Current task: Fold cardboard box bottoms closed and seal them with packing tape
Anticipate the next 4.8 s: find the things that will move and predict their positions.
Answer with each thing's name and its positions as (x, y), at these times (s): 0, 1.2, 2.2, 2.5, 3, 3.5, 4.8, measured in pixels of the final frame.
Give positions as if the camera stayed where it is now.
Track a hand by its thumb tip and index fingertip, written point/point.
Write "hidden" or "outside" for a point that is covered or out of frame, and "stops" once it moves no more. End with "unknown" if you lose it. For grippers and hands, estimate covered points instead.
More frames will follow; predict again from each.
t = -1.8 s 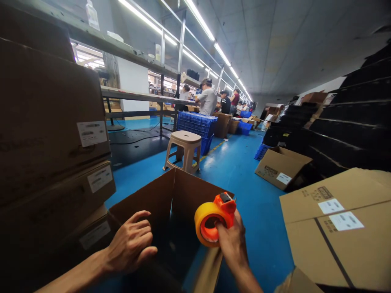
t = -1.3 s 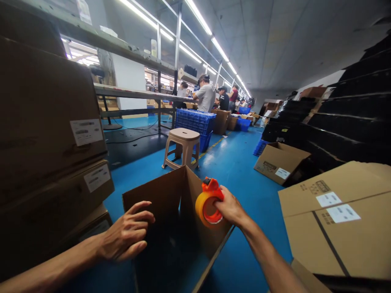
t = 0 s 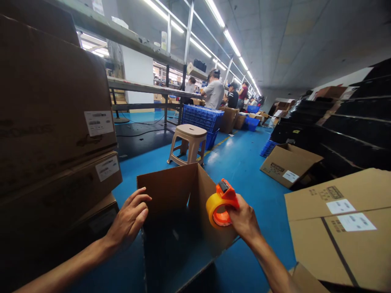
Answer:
orange tape dispenser with tape roll: (222, 204) (200, 215) (203, 223) (200, 226) (228, 230) (234, 218) (228, 200)
brown cardboard box: (180, 228) (173, 231) (173, 225) (171, 224) (174, 226) (173, 230) (177, 240)
left hand: (144, 211)/(146, 218) (181, 215)/(185, 196) (208, 218)/(205, 215) (194, 202)/(201, 189) (187, 221)/(192, 216) (183, 227)/(188, 214) (192, 267)/(200, 236)
right hand: (227, 204)/(225, 196) (207, 212)/(202, 210) (210, 217)/(204, 205) (203, 220)/(198, 214) (228, 224)/(223, 212) (228, 215)/(227, 213) (233, 200)/(229, 195)

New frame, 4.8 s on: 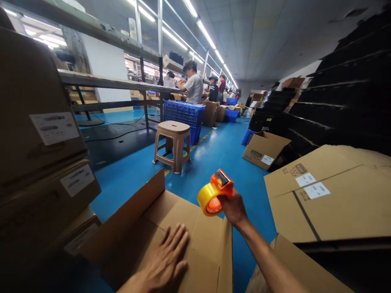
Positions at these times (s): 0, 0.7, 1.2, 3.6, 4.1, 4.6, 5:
orange tape dispenser with tape roll: (215, 194) (266, 232) (242, 225) (191, 207) (207, 213) (183, 224) (157, 234)
brown cardboard box: (168, 244) (169, 257) (168, 255) (175, 253) (163, 247) (154, 254) (157, 250)
left hand: (187, 268)/(191, 234) outside/(205, 256) outside/(205, 256) unknown
right hand: (219, 193)/(216, 189) (250, 219)/(243, 211) (235, 223)/(236, 229) (192, 203)/(191, 203) (205, 210)/(206, 220) unknown

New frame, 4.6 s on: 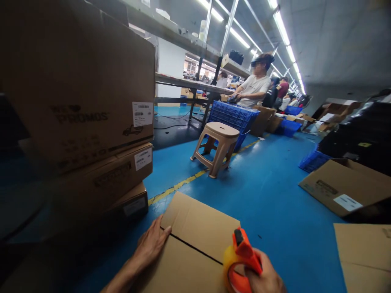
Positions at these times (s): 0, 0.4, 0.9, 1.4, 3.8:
orange tape dispenser with tape roll: (225, 234) (199, 232) (205, 244) (202, 251) (196, 256)
left hand: (169, 226)/(163, 217) (169, 228)/(166, 217) (191, 208)/(188, 193) (206, 217)/(197, 216) (152, 236)/(150, 229)

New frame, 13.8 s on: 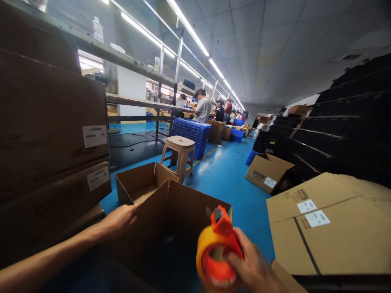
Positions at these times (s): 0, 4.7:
orange tape dispenser with tape roll: (219, 251) (206, 261)
brown cardboard box: (171, 240) (182, 253)
left hand: (135, 218)/(142, 216) (163, 276)/(172, 245)
right hand: (223, 247)/(218, 236) (207, 259)/(208, 249)

